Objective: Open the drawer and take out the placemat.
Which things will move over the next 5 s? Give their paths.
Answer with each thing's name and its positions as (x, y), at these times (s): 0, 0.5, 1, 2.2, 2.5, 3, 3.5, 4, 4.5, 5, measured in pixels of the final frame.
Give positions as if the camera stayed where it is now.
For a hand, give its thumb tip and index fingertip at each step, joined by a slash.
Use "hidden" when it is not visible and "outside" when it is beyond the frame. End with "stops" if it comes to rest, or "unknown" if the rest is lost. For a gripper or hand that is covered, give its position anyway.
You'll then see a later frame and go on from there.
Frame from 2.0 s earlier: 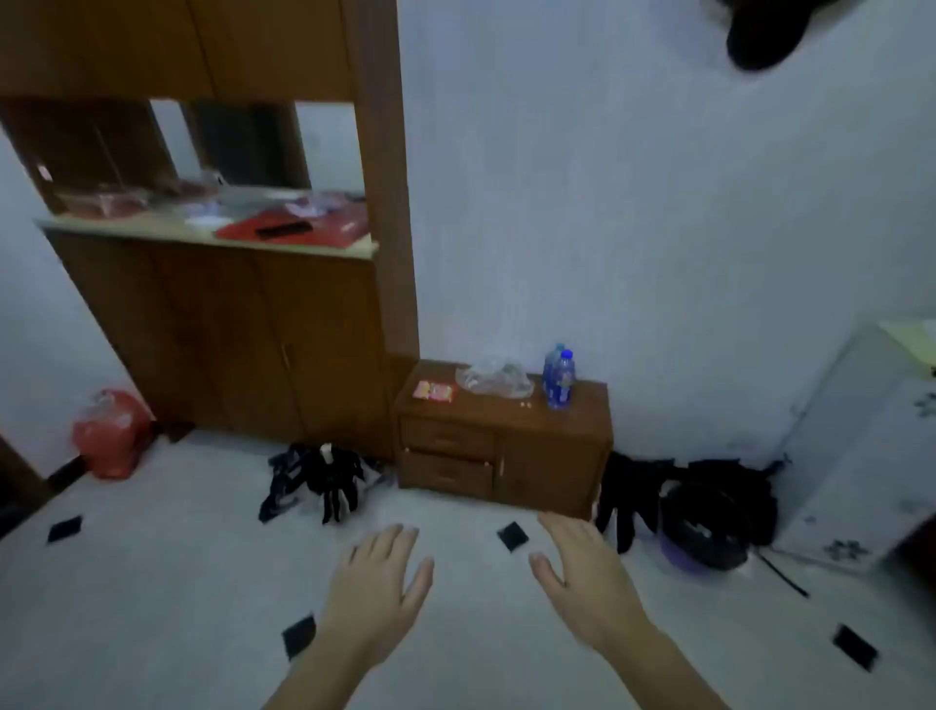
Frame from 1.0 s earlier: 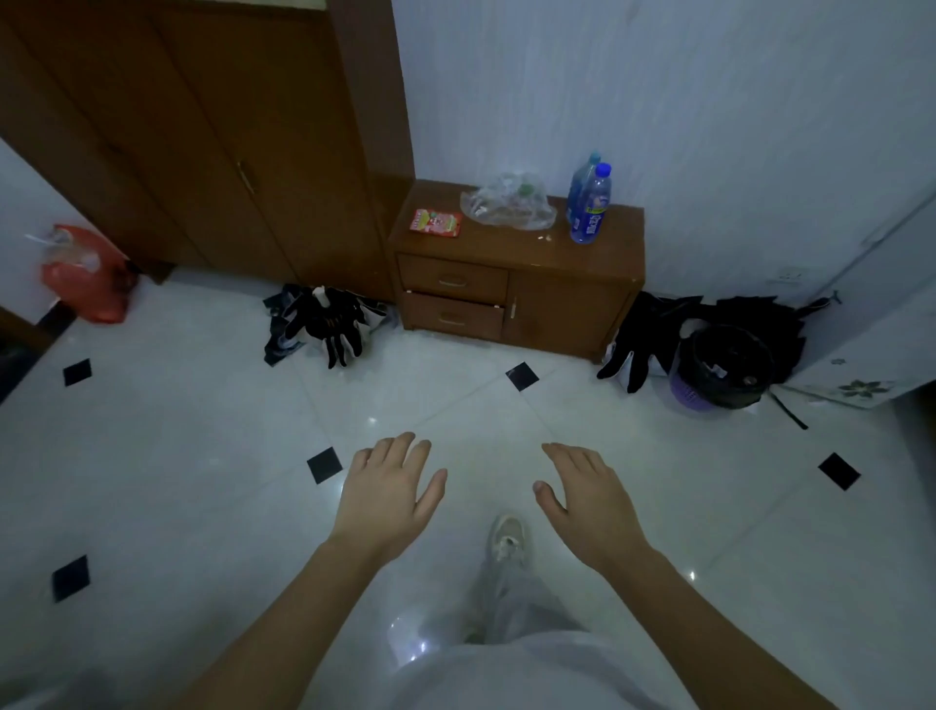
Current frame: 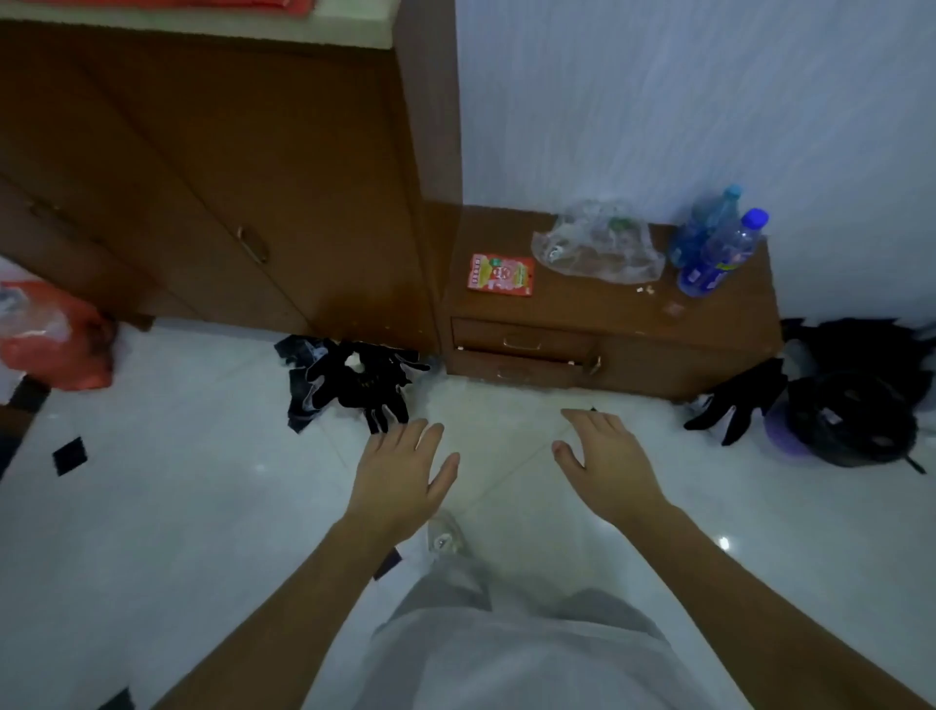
wooden drawer with brass handle: (524, 341) (524, 341) (515, 338) (520, 374) stops
left hand: (449, 456)/(433, 439) (457, 402)/(447, 393) (475, 385)/(467, 375) (451, 451)/(444, 445) (458, 467)/(450, 460) (453, 462)/(446, 456) (428, 428)/(420, 423) (455, 427)/(435, 423) (480, 439)/(462, 438) (483, 436)/(464, 434)
right hand: (559, 440)/(567, 410) (523, 395)/(532, 383) (511, 352)/(517, 347) (499, 450)/(507, 434) (498, 466)/(505, 446) (497, 460)/(503, 445) (464, 409)/(463, 399) (468, 399)/(459, 396) (471, 418)/(449, 417) (470, 416)/(451, 416)

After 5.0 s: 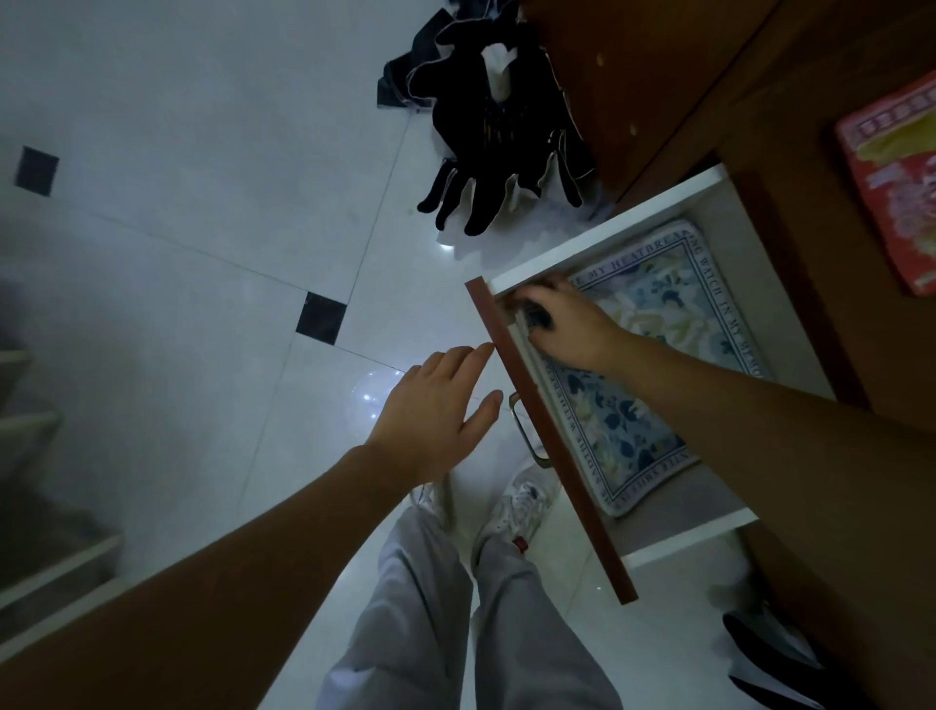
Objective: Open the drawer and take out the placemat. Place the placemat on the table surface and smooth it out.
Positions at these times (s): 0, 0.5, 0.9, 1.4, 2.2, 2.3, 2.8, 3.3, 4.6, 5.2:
blue floral placemat: (643, 363) (651, 365) (651, 365) (661, 364) (604, 356) (593, 350) (551, 343) (553, 346) hidden hidden
left hand: (498, 391)/(485, 347) (505, 387)/(488, 343) (502, 387)/(487, 342) (503, 378)/(497, 329) (479, 356)/(506, 329) (466, 358)/(497, 329) (392, 344)/(416, 322) (406, 350)/(417, 322) unknown
right hand: (530, 331)/(510, 298) (523, 345)/(533, 308) (518, 335)/(534, 302) (559, 339)/(560, 330) (509, 428)/(535, 392) (538, 437)/(561, 407) (593, 434)/(612, 415) (612, 439)/(636, 411) unknown

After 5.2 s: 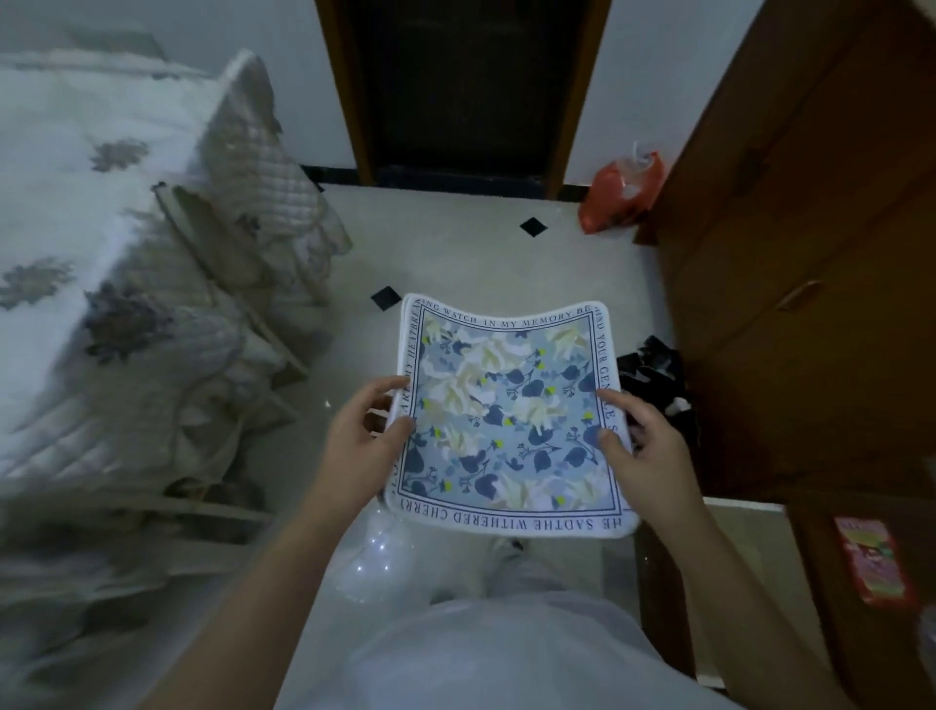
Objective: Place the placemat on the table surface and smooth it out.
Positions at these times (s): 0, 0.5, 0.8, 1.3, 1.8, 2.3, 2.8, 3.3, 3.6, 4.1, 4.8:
blue floral placemat: (507, 416) (288, 327) (117, 353) (91, 180) (120, 122) outside outside outside outside outside outside
left hand: (408, 418)/(410, 384) (211, 390)/(181, 356) (40, 457)/outside outside (40, 156)/(14, 129) outside outside outside outside outside outside
right hand: (597, 429)/(596, 393) (368, 284)/(345, 258) (199, 282)/(161, 262) (184, 150)/(159, 121) (195, 104)/(174, 81) outside outside outside outside outside outside

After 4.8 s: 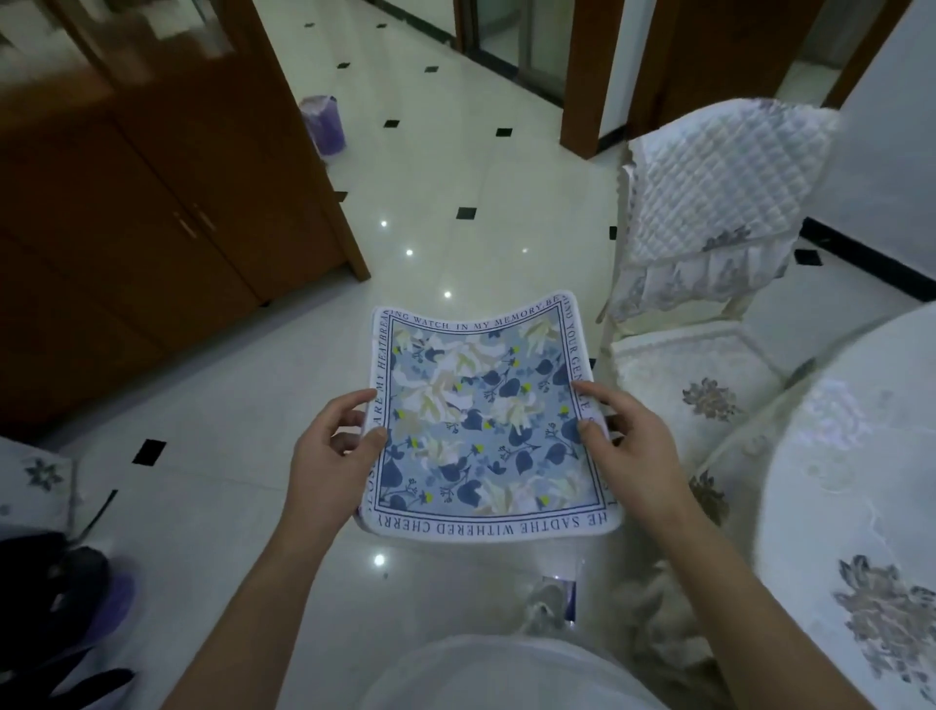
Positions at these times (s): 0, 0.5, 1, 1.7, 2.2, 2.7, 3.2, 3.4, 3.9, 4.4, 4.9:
blue floral placemat: (484, 420) (626, 267) (816, 339) outside outside outside outside outside outside (805, 456) (608, 495)
left hand: (380, 424)/(377, 391) (542, 252)/(550, 222) (747, 279)/(780, 256) (863, 282)/(895, 267) outside outside outside outside (913, 369)/(933, 366) (863, 396)/(903, 405) (695, 452)/(713, 468)
right hand: (584, 422)/(574, 384) (724, 298)/(728, 262) (904, 433)/outside outside outside outside outside outside outside (721, 522)/(764, 549) (503, 533)/(522, 567)

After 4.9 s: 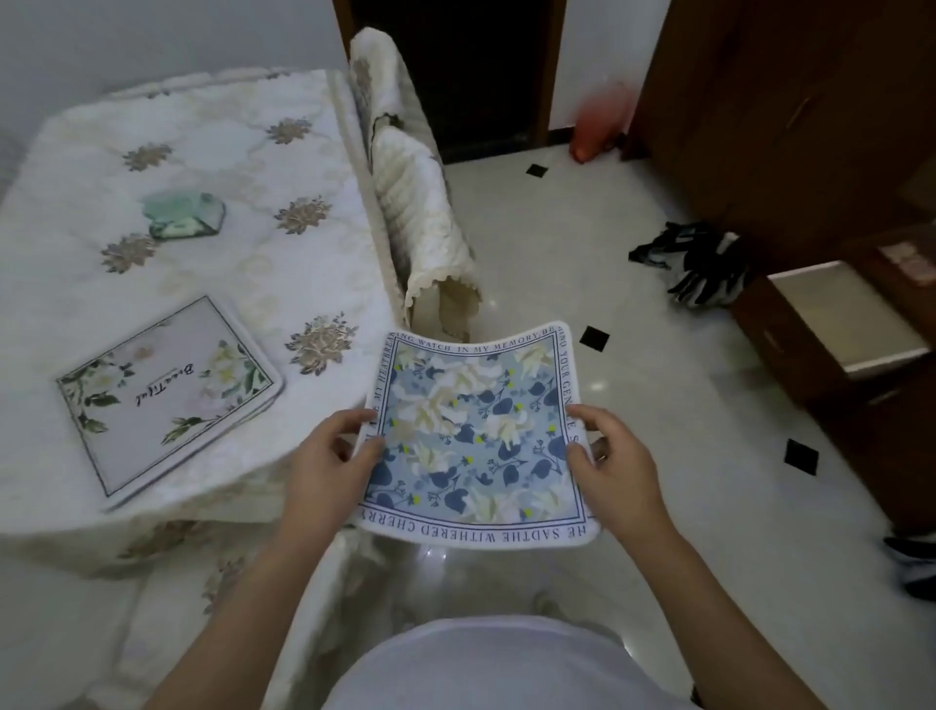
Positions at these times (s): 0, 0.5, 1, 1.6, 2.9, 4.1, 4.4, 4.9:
blue floral placemat: (471, 435) (426, 569) outside hidden outside outside outside outside
left hand: (376, 437)/(376, 417) (322, 661)/(305, 631) unknown
right hand: (572, 445)/(567, 410) (526, 497)/(499, 470) outside outside outside outside outside outside

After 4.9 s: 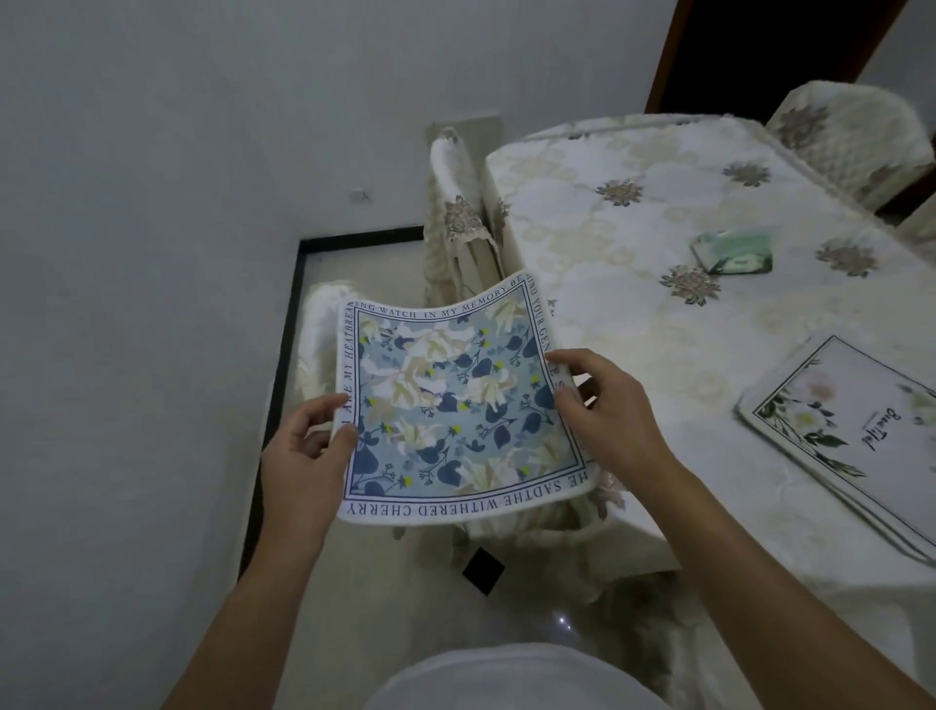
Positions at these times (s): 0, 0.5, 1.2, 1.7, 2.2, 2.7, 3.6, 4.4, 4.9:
blue floral placemat: (450, 400) (545, 345) (643, 338) (664, 356) (652, 334) (651, 332) (645, 331) stops
left hand: (352, 430)/(351, 403) (465, 343)/(470, 324) (579, 342)/(580, 329) (588, 374)/(588, 362) (579, 358)/(582, 348) (584, 361)/(586, 347) (585, 340)/(577, 328) (604, 306)/(590, 292) (603, 306)/(589, 295)
right hand: (560, 385)/(549, 357) (636, 348)/(632, 325) (720, 359)/(710, 340) (748, 377)/(738, 357) (731, 342)/(718, 327) (725, 340)/(717, 325) (708, 334)/(702, 317) (619, 307)/(610, 289) (640, 303)/(635, 283)

